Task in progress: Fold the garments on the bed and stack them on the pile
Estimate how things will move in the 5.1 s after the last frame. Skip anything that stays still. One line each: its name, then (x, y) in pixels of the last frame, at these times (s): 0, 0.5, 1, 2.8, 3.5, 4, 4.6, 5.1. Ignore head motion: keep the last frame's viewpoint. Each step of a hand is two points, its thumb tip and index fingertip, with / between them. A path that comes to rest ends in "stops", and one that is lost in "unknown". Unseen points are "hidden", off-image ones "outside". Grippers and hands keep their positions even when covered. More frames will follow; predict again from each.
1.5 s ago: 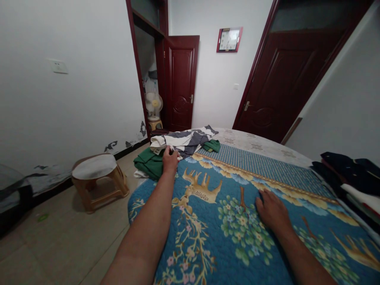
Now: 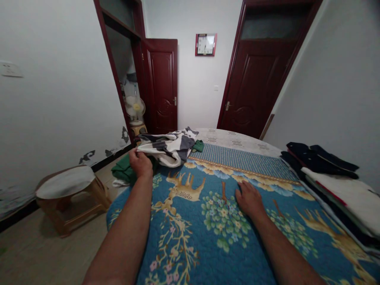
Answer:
grey and white striped shirt: (171, 147) (168, 148) (167, 149) (195, 178) (197, 194) (222, 195) (214, 196) (215, 198)
dark green garment: (126, 168) (126, 168) (126, 168) (126, 168) (126, 168) (126, 168) (126, 168) (146, 154)
left hand: (140, 152)/(141, 148) (155, 154)/(155, 148) (172, 162)/(173, 156) (208, 177)/(209, 176) (212, 217)/(223, 219) (210, 186)/(213, 186) (200, 151)/(193, 146) (192, 134)/(187, 133)
right hand: (238, 189)/(238, 183) (238, 190)/(238, 183) (238, 190)/(238, 184) (219, 214)/(218, 212) (232, 181)/(229, 174) (291, 187)/(296, 181) (263, 188)/(259, 185) (262, 187)/(259, 187)

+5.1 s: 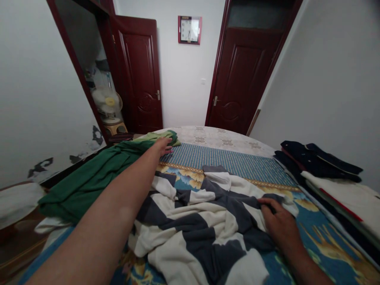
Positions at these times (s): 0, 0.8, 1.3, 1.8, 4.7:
grey and white striped shirt: (205, 222) (203, 219) (205, 218) (209, 216) (202, 205)
dark green garment: (95, 176) (85, 187) stops
left hand: (174, 137)/(169, 135) (165, 230)/(161, 219) (160, 224)/(164, 218) (164, 172)/(161, 161) (134, 202)/(131, 196)
right hand: (263, 205)/(258, 202) (278, 200)/(276, 191) (284, 211)/(280, 198) (291, 215)/(284, 206) (292, 219)/(289, 215)

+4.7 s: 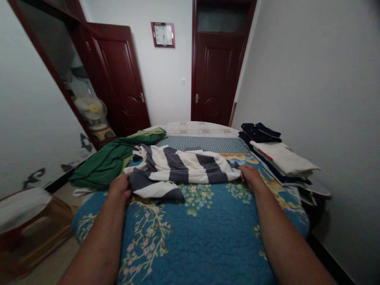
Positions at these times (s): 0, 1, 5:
grey and white striped shirt: (181, 169) (181, 170) (192, 164)
right hand: (236, 167)/(236, 166) (241, 166)/(242, 166) (258, 170)/(258, 166)

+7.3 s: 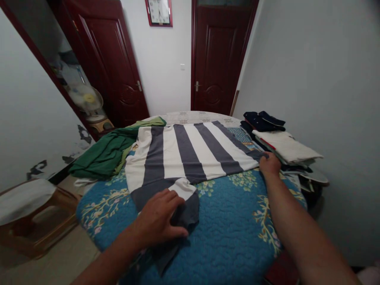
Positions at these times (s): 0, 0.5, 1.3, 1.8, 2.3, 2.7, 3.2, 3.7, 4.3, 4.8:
left hand: (186, 232)/(185, 209) (159, 230)/(157, 226) (170, 185)/(172, 182) (168, 184)/(168, 185) (174, 166)/(177, 165) (179, 165)/(177, 156) (163, 157)/(156, 151) (158, 154)/(150, 150) (164, 162)/(162, 154) (156, 159)/(151, 152)
right hand: (264, 158)/(264, 153) (266, 157)/(265, 153) (227, 167)/(224, 164) (206, 184)/(205, 185) (203, 175)/(199, 175) (187, 165)/(188, 155) (228, 149)/(230, 143) (241, 147)/(244, 143) (211, 150)/(213, 144) (223, 136)/(227, 133)

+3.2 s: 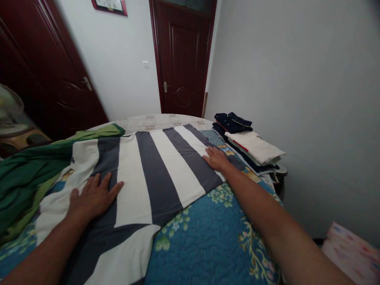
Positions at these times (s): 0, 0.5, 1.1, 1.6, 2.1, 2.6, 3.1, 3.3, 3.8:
grey and white striped shirt: (151, 176) (153, 174) (151, 176) (154, 174) (157, 179) (158, 179) (158, 181) (157, 181) (154, 181)
left hand: (118, 182)/(109, 175) (110, 179)/(97, 174) (121, 189)/(119, 177) (108, 187)/(100, 177) (111, 184)/(98, 177) (112, 183)/(99, 177) (75, 198)/(66, 196) (48, 207)/(51, 202) (47, 199)/(51, 194)
right hand: (203, 157)/(205, 150) (217, 153)/(220, 148) (185, 161)/(187, 152) (197, 142)/(201, 137) (202, 139)/(204, 140) (211, 155)/(211, 150) (219, 162)/(222, 154) stops

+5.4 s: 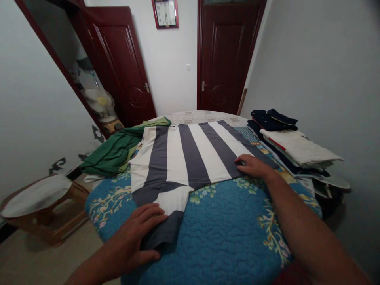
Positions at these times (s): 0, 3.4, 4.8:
grey and white striped shirt: (190, 158) (192, 142) (200, 162)
left hand: (155, 254)/(167, 219) (151, 159)/(147, 160) (126, 184)/(133, 178)
right hand: (241, 167)/(235, 163) (243, 140)/(244, 140) unknown

